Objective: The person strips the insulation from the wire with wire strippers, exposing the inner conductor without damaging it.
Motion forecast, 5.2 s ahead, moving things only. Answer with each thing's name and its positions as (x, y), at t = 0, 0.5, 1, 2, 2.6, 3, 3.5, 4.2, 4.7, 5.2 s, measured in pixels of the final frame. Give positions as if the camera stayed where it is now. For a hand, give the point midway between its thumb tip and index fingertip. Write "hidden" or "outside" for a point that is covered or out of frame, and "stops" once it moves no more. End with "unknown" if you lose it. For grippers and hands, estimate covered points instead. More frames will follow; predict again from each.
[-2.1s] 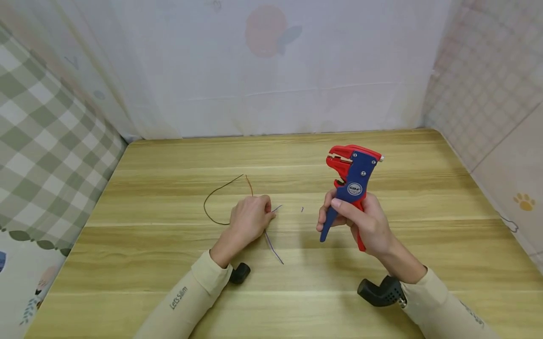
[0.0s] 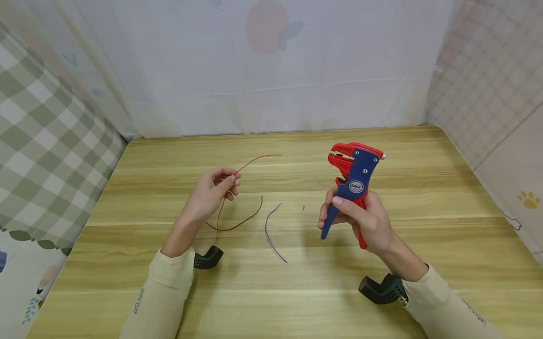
red and blue wire stripper: (356, 183) (353, 184) (353, 184) (341, 191) (338, 202) (338, 205) (337, 209) (337, 210) (336, 210) (331, 210)
red wire: (227, 187) (258, 200) (254, 190) (258, 185) (274, 181) (281, 182) (288, 185) (291, 189) (290, 189) (287, 188)
left hand: (244, 177) (269, 184) (276, 180) (291, 178) (287, 185) (294, 187) (299, 189) (303, 193) (302, 193) (298, 194)
right hand: (336, 201) (334, 201) (335, 201) (325, 210) (323, 223) (323, 230) (322, 233) (323, 234) (322, 233) (320, 237)

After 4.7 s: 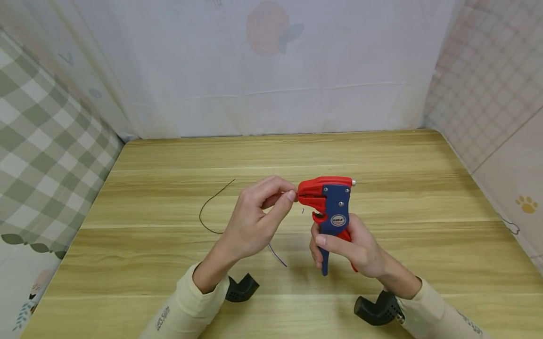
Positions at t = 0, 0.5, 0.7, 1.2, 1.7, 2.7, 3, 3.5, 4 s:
red wire: (290, 193) (287, 192) (287, 192) (285, 193) (284, 193) (284, 197) (278, 198) (281, 199) (282, 199)
left hand: (302, 197) (298, 198) (298, 198) (296, 199) (294, 198) (294, 204) stops

